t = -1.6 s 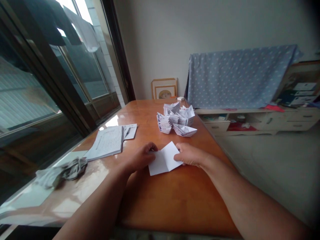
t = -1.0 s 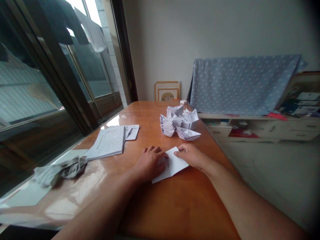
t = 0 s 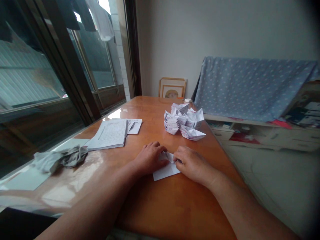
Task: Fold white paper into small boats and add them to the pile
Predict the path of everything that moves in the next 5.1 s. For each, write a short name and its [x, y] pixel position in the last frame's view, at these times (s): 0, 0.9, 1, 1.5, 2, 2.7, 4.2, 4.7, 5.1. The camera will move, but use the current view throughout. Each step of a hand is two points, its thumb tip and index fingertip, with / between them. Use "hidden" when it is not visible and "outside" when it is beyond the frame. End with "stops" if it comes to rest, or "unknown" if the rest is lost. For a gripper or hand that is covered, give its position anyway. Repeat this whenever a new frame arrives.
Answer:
left hand: [167, 162]/[168, 154] [161, 160]/[166, 152] [161, 160]/[167, 153] [162, 160]/[167, 153] [162, 160]/[167, 153] [163, 159]/[169, 154] [170, 160]/[165, 150] [169, 161]/[168, 146] [170, 162]/[170, 147]
right hand: [178, 161]/[175, 163] [179, 162]/[175, 164] [179, 162]/[175, 164] [178, 161]/[177, 165] [177, 162]/[178, 167] [177, 167]/[177, 171] [174, 161]/[171, 159] [174, 159]/[165, 154] [176, 161]/[171, 162]

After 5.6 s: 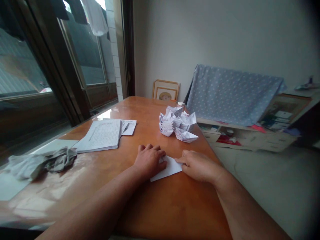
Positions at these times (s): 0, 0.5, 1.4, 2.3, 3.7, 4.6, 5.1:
left hand: [166, 163]/[165, 158] [167, 162]/[166, 158] [156, 147]/[154, 143] [164, 161]/[169, 161] [163, 173]/[169, 171] [164, 177]/[170, 172] [163, 179]/[171, 173]
right hand: [183, 164]/[177, 165] [185, 159]/[189, 167] [171, 165]/[164, 159] [174, 164]/[167, 159] [174, 163]/[170, 159] [175, 159]/[168, 156] [170, 160]/[168, 163]

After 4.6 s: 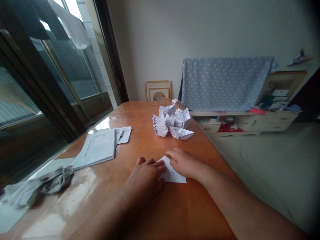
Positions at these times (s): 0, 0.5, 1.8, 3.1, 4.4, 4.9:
left hand: [163, 181]/[168, 174] [162, 183]/[169, 176] [158, 167]/[166, 162] [155, 169]/[165, 161] [142, 174]/[153, 173] [143, 176]/[153, 174]
right hand: [172, 160]/[166, 157] [167, 162]/[166, 165] [164, 167]/[166, 161] [163, 169]/[163, 160] [163, 170]/[167, 162] [163, 170]/[166, 162]

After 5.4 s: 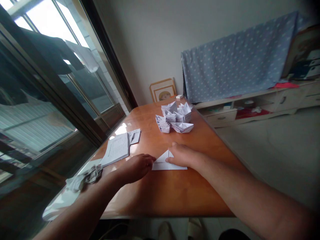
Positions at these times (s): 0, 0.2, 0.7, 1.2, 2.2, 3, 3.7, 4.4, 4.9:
left hand: [147, 167]/[155, 169] [149, 162]/[155, 162] [162, 155]/[166, 155] [163, 159]/[171, 154] [167, 166]/[169, 158] [162, 162]/[162, 165] [159, 160]/[163, 155] [164, 162]/[170, 164] [163, 160]/[166, 157]
right hand: [167, 161]/[171, 154] [167, 161]/[171, 154] [172, 152]/[170, 153] [175, 154]/[172, 152] [178, 163]/[172, 157] [174, 156]/[175, 159] [176, 154]/[177, 153] [180, 148]/[179, 150] [169, 173]/[167, 166]

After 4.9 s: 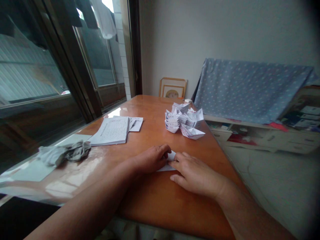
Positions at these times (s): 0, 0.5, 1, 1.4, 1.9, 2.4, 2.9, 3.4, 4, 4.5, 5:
folded white paper sheet: [170, 162] [174, 161] [170, 162] [164, 162] [164, 159] [170, 161] [168, 157] [169, 152] [173, 140] [169, 150] [170, 154]
left hand: [166, 160]/[170, 157] [165, 161]/[171, 161] [162, 162]/[171, 162] [154, 161]/[167, 161] [156, 159]/[166, 156] [160, 161]/[166, 155] [162, 154]/[164, 144] [163, 149]/[163, 137] [167, 148]/[167, 134] [167, 149]/[166, 139] [160, 158]/[164, 159]
right hand: [172, 176]/[169, 168] [185, 169]/[191, 169] [176, 169]/[174, 167] [163, 175]/[163, 168] [152, 183]/[151, 166] [182, 151]/[183, 153] [182, 154]/[179, 154] [180, 141]/[180, 137] [172, 144]/[169, 138] [177, 154]/[173, 153] [177, 162]/[177, 163]

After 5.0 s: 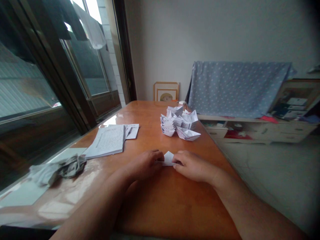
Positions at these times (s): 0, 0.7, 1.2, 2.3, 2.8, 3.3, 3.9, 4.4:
left hand: [158, 165]/[163, 165] [157, 162]/[163, 159] [168, 167]/[177, 171] [162, 165]/[168, 162] [162, 164]/[169, 163] [155, 165]/[166, 164] [157, 163]/[166, 162] [156, 163]/[165, 161]
right hand: [176, 166]/[176, 167] [176, 160]/[180, 159] [178, 160]/[183, 159] [183, 177]/[183, 171] [173, 183]/[173, 175] [168, 184]/[163, 166] [157, 186]/[156, 167] [165, 181]/[163, 169]

